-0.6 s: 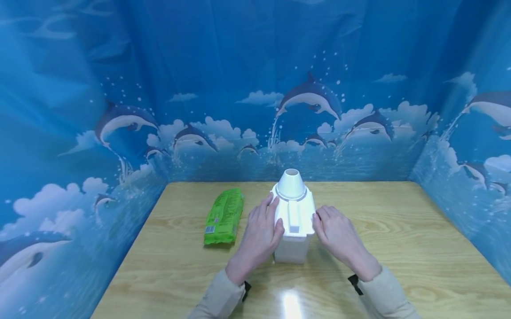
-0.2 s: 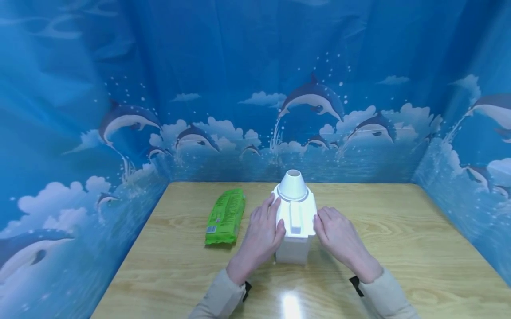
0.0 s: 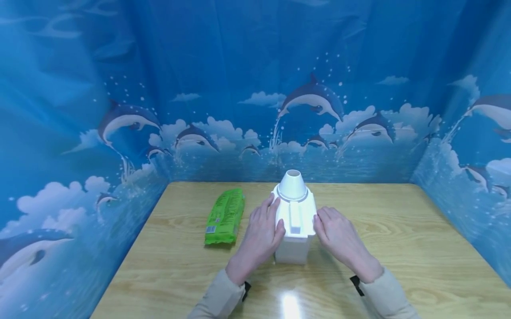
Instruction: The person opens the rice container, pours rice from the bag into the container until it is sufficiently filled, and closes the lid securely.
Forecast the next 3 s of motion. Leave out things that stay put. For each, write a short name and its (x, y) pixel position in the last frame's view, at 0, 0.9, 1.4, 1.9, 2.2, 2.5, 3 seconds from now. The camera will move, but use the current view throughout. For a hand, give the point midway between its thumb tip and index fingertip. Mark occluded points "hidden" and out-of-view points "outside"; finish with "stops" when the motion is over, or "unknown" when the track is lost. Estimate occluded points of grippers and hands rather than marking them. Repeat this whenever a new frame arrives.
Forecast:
white rice container with cone-topped lid: (294, 217) (293, 217) (293, 217) (293, 214) (292, 211) (291, 205) (289, 198)
left hand: (280, 209) (287, 218) (288, 224) (288, 220) (287, 216) (286, 209) (284, 201)
right hand: (316, 224) (310, 219) (306, 225) (304, 221) (304, 218) (302, 211) (301, 204)

